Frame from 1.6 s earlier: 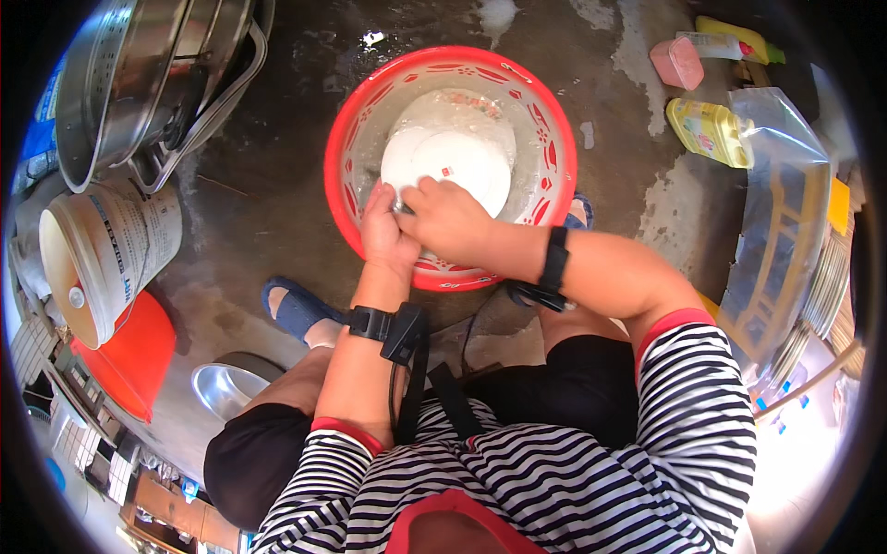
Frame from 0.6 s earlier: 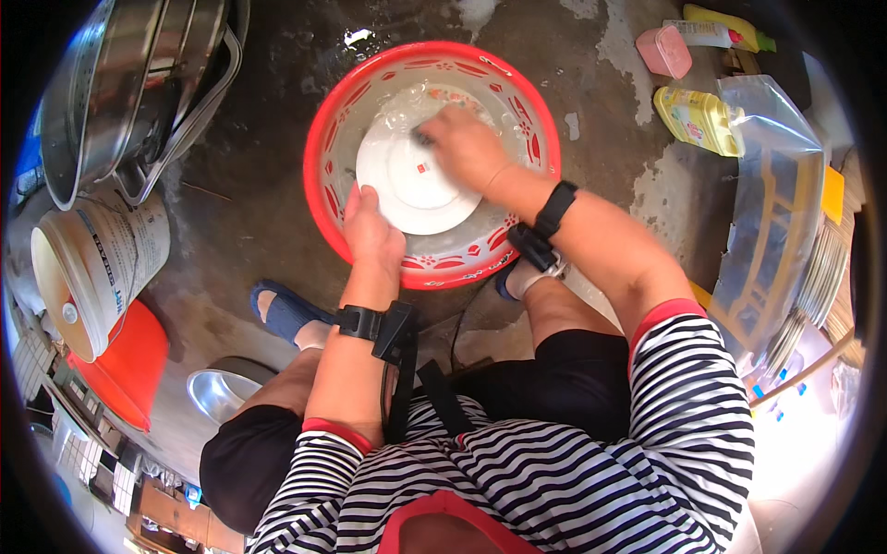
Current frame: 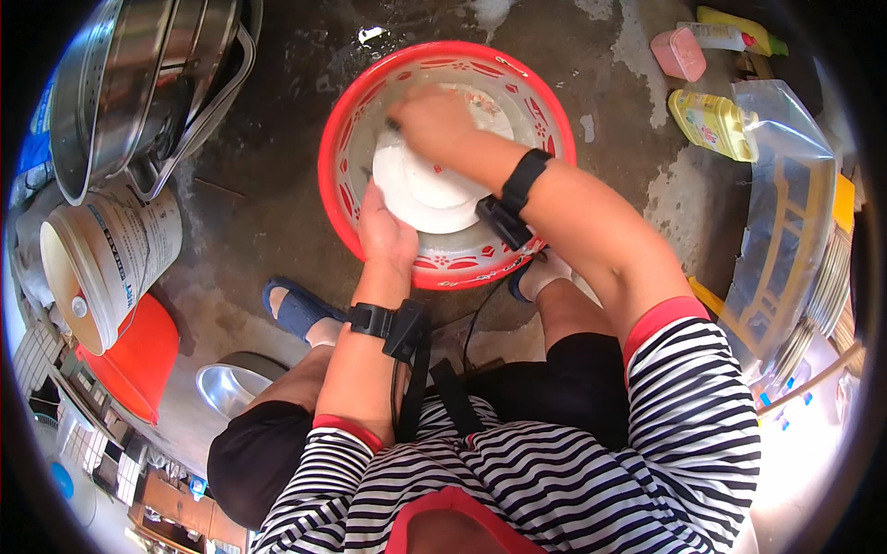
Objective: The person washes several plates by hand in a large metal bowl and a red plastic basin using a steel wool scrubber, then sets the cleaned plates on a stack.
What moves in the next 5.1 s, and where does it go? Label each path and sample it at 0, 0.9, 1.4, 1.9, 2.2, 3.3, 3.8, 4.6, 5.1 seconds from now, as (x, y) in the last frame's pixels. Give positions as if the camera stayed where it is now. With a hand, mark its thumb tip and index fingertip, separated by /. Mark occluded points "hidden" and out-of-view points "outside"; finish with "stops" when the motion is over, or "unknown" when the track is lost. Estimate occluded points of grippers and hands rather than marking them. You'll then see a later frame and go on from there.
white floral-rimmed plate: (434, 177) (449, 165) (440, 173) (426, 179) (456, 162) (524, 225) (513, 192) (479, 143) (417, 154)
steel wool scrubber: (395, 123) hidden hidden hidden (513, 168) stops
left hand: (371, 181)/(385, 165) (380, 183)/(392, 169) (379, 186)/(392, 177) (384, 190)/(386, 177) (406, 212)/(399, 184) (442, 281)/(437, 235) (441, 249)/(453, 213) (406, 194)/(414, 192) (407, 198)/(418, 197)
right hand: (408, 129)/(400, 120) (400, 204)/(394, 197) (457, 117)/(448, 110) (491, 210)/(486, 201) (513, 106)/(504, 112) (622, 202)/(600, 113) (637, 199)/(627, 106) (519, 136)/(515, 120) (461, 147)/(479, 132)

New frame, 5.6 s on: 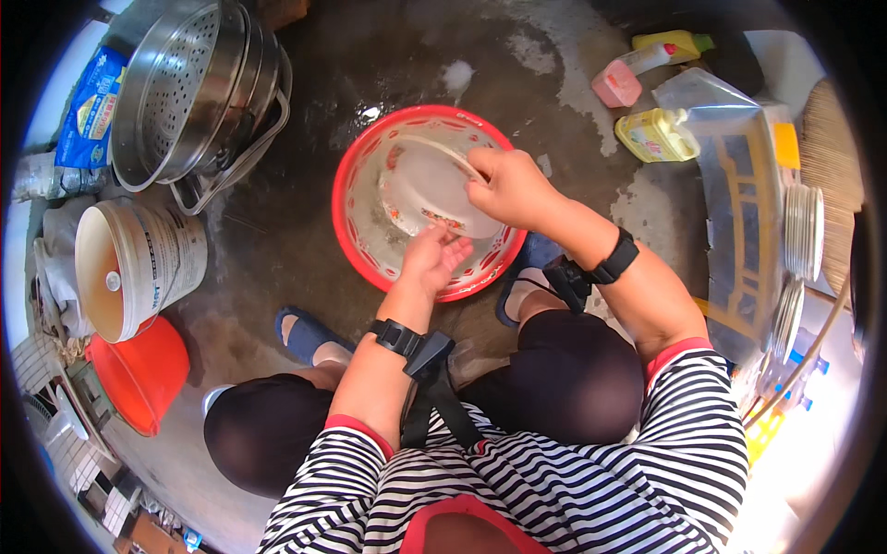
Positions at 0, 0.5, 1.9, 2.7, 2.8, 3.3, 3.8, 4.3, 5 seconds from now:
white floral-rimmed plate: (441, 187) (558, 98) (798, 318) hidden hidden hidden hidden hidden hidden
white floral-rimmed plate: (398, 198) (398, 198) (398, 198) (429, 197) (433, 195) (437, 190) (439, 184) (434, 194) (424, 205)
steel wool scrubber: (487, 203) (487, 203) (487, 203) (463, 174) (451, 159) (452, 209) (418, 224) (456, 157) (423, 149)
left hand: (443, 220)/(450, 218) (408, 177)/(405, 160) (399, 229)/(399, 224) (420, 231)/(409, 238) (420, 232)/(410, 237) (405, 226)/(409, 227) (403, 214)/(412, 215) (411, 222)/(418, 226) (397, 228)/(409, 227)
right hand: (477, 184)/(482, 176) (612, 138)/(619, 127) (767, 248)/(761, 242) (465, 192)/(472, 168) (454, 176)/(459, 155) (460, 219)/(456, 208) (437, 233)/(428, 224) (460, 176)/(460, 159) (430, 172)/(424, 163)

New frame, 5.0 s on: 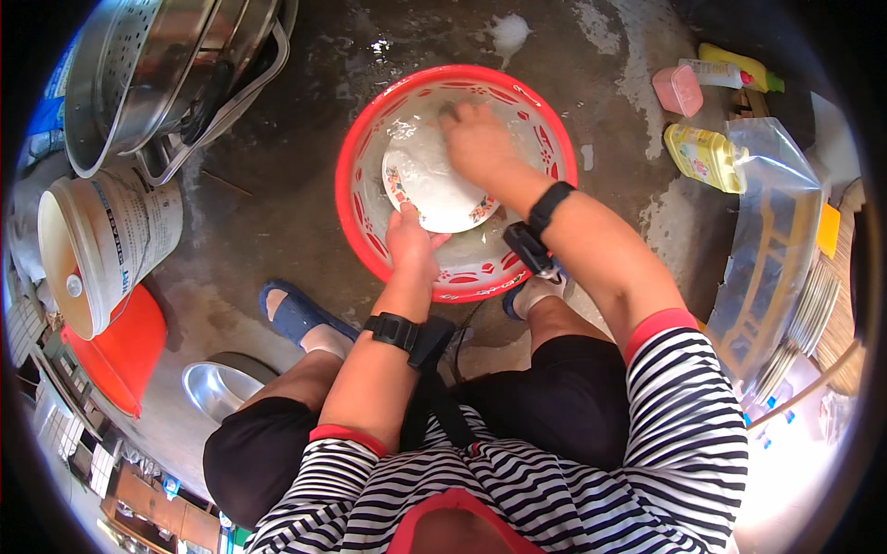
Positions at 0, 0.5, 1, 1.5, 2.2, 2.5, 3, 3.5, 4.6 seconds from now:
steel wool scrubber: (449, 114) (475, 153) (461, 216) (435, 215) (434, 232) (453, 224) (481, 213) (509, 201) (509, 201)
left hand: (404, 203)/(417, 201) (404, 198)/(414, 192) (390, 198)/(407, 185) (391, 199)/(411, 184) (391, 199)/(410, 186) (403, 198)/(401, 184) (407, 198)/(404, 184) (392, 197)/(415, 187) (394, 197)/(398, 185)
right hand: (454, 143)/(447, 130) (484, 178)/(468, 158) (481, 225)/(467, 216) (452, 223)/(439, 219) (460, 239)/(442, 230) (471, 210)/(472, 173) (484, 188)/(493, 147) (444, 236)/(421, 211) (480, 139)/(487, 126)

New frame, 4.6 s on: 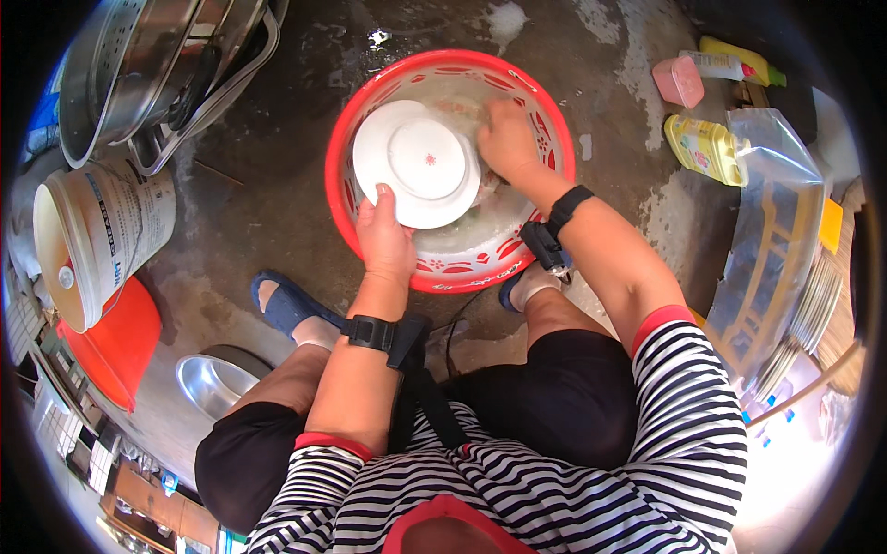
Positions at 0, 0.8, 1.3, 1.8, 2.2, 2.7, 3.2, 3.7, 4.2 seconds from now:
white floral-rimmed plate: (417, 163) (446, 170) (438, 183) (420, 165) (454, 153) (578, 61) (548, 177) (809, 361) (782, 382)
left hand: (385, 186)/(390, 174) (385, 187)/(410, 176) (380, 184)/(408, 172) (387, 177)/(388, 165) (407, 169)/(400, 152) (482, 206)/(491, 193) (422, 191)/(413, 169) (403, 183)/(400, 170) (410, 198)/(408, 188)
right hand: (475, 127)/(481, 114) (411, 212)/(393, 188) (419, 169)/(414, 142) (503, 180)/(496, 159) (497, 132)/(488, 96) (738, 98)/(690, 68) (571, 145)/(570, 114) (809, 386)/(813, 369) (780, 399)/(783, 400)

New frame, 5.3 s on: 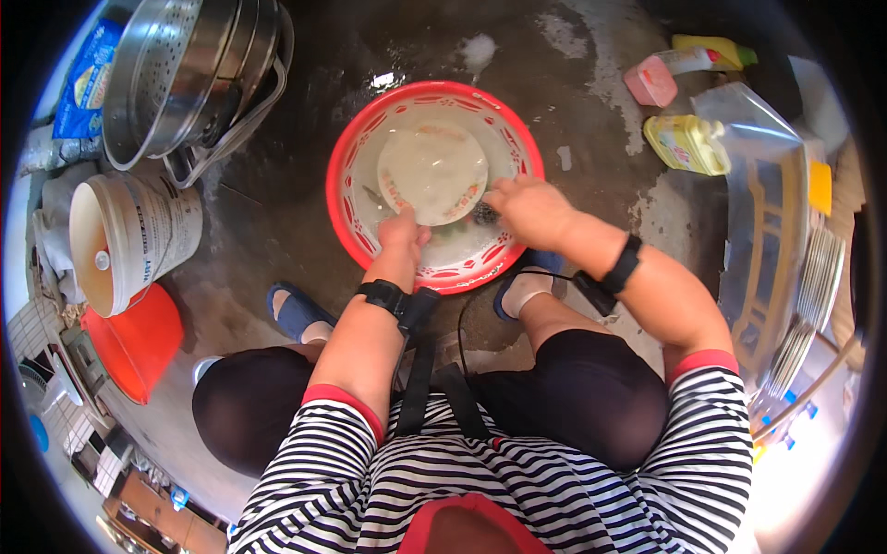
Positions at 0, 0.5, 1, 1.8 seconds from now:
white floral-rimmed plate: (432, 172) (422, 174) (412, 181) (410, 187)
steel wool scrubber: (485, 212) (470, 162) (403, 180) (458, 200)
left hand: (410, 207)/(412, 211) (414, 216)/(410, 216) (385, 202)/(390, 196) (376, 204)/(393, 198)
right hand: (506, 217)/(497, 202) (480, 169)/(478, 156) (420, 196)/(407, 177) (463, 206)/(455, 191)

